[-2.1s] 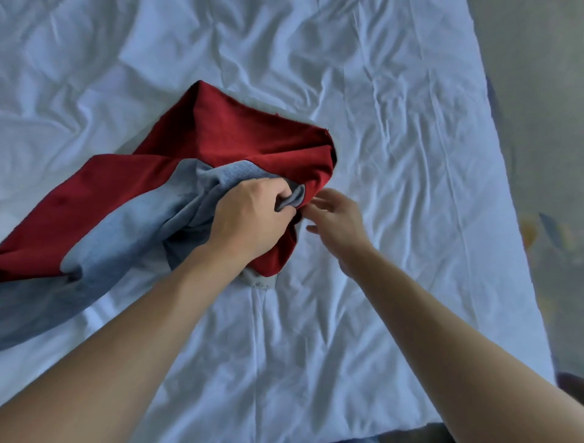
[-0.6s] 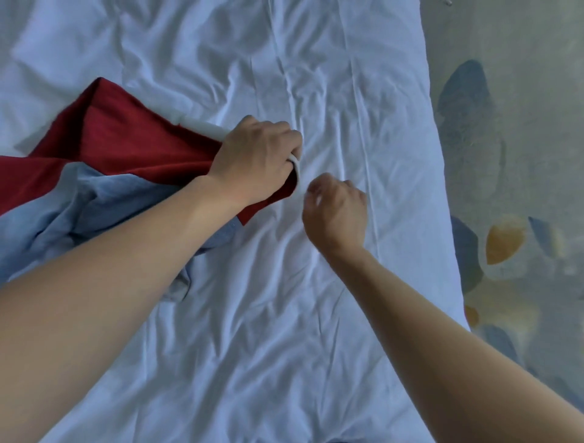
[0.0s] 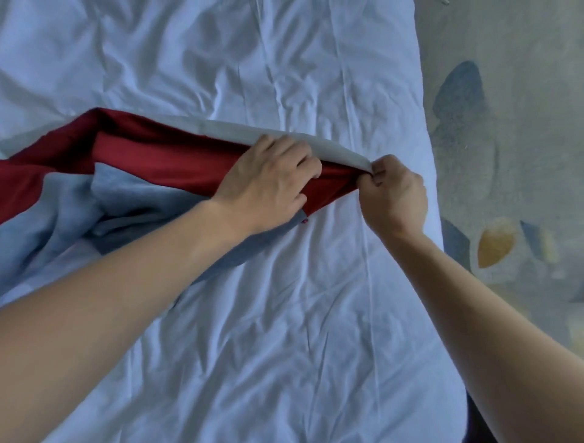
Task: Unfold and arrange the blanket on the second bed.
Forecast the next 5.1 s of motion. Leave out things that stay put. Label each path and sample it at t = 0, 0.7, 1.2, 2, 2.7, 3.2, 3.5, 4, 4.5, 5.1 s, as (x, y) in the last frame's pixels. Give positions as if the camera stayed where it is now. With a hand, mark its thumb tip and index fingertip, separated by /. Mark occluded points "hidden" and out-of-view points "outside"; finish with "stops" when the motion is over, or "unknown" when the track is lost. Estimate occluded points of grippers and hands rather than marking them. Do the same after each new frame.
red, blue and grey striped blanket: (146, 187) (157, 180) (178, 186) (188, 194) (190, 193) (253, 194) (261, 191) (292, 179) (277, 185) (283, 191)
left hand: (301, 185)/(309, 169) (305, 176)/(301, 168) (322, 204)/(309, 203) (329, 234)/(328, 223) (343, 237)/(348, 241) (414, 204)/(414, 208) (426, 198)/(421, 193) (441, 167)/(445, 167) (404, 187)/(398, 189) (407, 229)/(404, 230)
right hand: (370, 176)/(368, 173) (348, 169)/(359, 174) (352, 193)/(360, 183) (356, 210)/(370, 181) (407, 214)/(401, 205) (437, 197)/(440, 181) (444, 205)/(429, 204) (458, 193)/(464, 196) (444, 194)/(452, 201) (434, 214)/(444, 187)

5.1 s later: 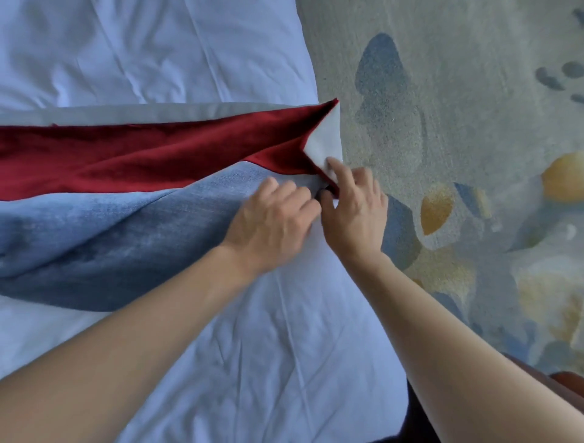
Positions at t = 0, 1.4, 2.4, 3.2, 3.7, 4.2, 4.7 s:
red, blue and grey striped blanket: (151, 196) (158, 182) (197, 194) (210, 199) (205, 201) (215, 197) (238, 199)
left hand: (302, 214)/(299, 216) (295, 207)/(289, 209) (318, 250)/(315, 240) (313, 253)/(317, 259) (335, 270)/(333, 269) (331, 236)/(328, 238) (346, 255)/(342, 257)
right hand: (333, 193)/(338, 163) (341, 189)/(349, 180) (342, 257)/(346, 213) (398, 267)/(392, 221) (420, 258)/(440, 217) (388, 274)/(412, 238) (429, 260)/(443, 241)

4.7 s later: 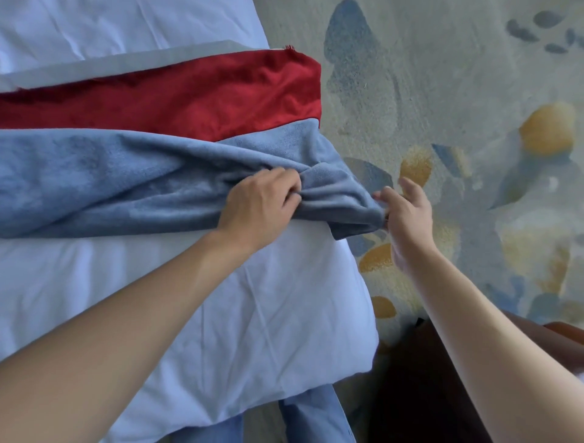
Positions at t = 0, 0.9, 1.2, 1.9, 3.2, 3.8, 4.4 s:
red, blue and grey striped blanket: (182, 146) (186, 151) (182, 149) (166, 156) (166, 152) (152, 156) (90, 181)
left hand: (295, 193)/(291, 195) (311, 233)/(314, 218) (298, 225)/(303, 229) (289, 214)/(289, 214) (276, 194)/(271, 202) (240, 230)/(247, 230) (210, 269)/(214, 272)
right hand: (382, 196)/(397, 179) (376, 253)/(374, 250) (369, 237)/(376, 214) (394, 230)/(392, 228) (333, 213)/(335, 206) (336, 246)/(340, 249) (310, 283)/(310, 273)

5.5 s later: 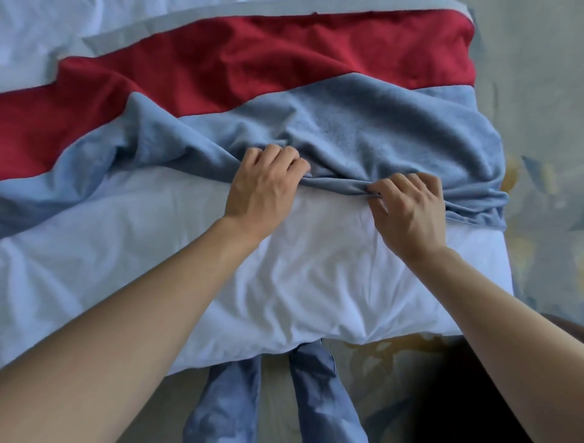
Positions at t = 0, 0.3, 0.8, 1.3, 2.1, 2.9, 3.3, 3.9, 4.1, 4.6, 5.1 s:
red, blue and grey striped blanket: (255, 114) (265, 102) (239, 108) (231, 142) (189, 148) (170, 148) (155, 177) (113, 192) (90, 188) (67, 161) (56, 175)
left hand: (291, 166)/(294, 169) (309, 137)/(300, 150) (305, 152)/(305, 154) (285, 222)/(285, 235) (224, 213)/(221, 213) (194, 214)/(203, 221) (198, 267)/(207, 267) (143, 298)/(146, 288) (113, 273)/(115, 242) (88, 221)/(96, 184) (95, 231)/(96, 188)
right hand: (385, 189)/(379, 191) (393, 190)/(384, 194) (348, 184)/(345, 193) (347, 255)/(348, 263) (259, 238)/(253, 228) (259, 242)/(262, 246) (230, 271)/(234, 283) (193, 288)/(181, 265) (170, 276)/(154, 237) (160, 226)/(161, 202) (167, 263)/(163, 262)

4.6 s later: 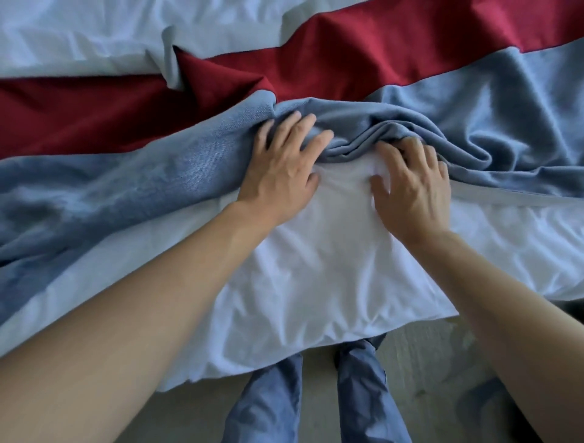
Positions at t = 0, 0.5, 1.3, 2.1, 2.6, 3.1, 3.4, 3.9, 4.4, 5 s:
red, blue and grey striped blanket: (297, 105) (292, 119) (278, 158) (274, 167) (216, 161) (206, 160) (207, 152) (222, 145) (207, 109) (241, 100)
left hand: (310, 170)/(320, 131) (317, 180)/(322, 135) (314, 250)/(315, 225) (331, 269)/(327, 269) (114, 73)/(128, 52) (80, 59)/(85, 68) (67, 53)/(68, 48) (93, 63)/(89, 63) (49, 18)/(53, 28) outside
right hand: (384, 174)/(386, 148) (402, 211)/(394, 211) (362, 209)/(343, 201) (356, 285)/(361, 295) (254, 37)/(244, 10) (280, 56)/(282, 45) (275, 38)/(282, 41) (293, 11)/(297, 17) outside outside

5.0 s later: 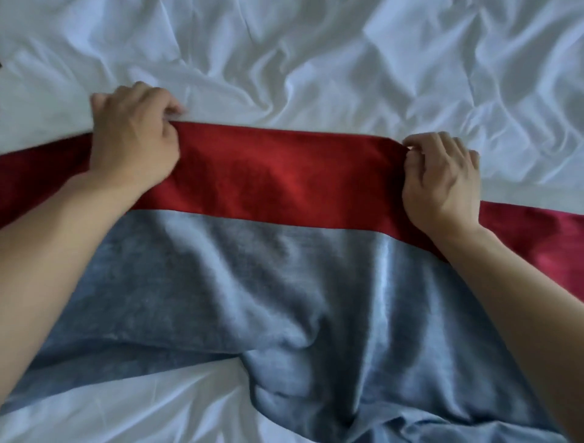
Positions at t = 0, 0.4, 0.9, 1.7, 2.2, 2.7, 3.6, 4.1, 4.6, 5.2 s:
red, blue and grey striped blanket: (287, 274) (449, 315) (489, 318) (481, 299) (532, 286) outside outside outside outside (462, 268)
left hand: (176, 123)/(189, 112) (474, 177)/(464, 173) (471, 200)/(461, 197) (475, 184)/(463, 183) (508, 126)/(490, 132) outside outside outside outside (446, 120)/(434, 119)
right hand: (426, 154)/(419, 148) (559, 220)/(563, 207) (563, 214)/(560, 208) outside outside outside outside outside outside (557, 127)/(549, 131)

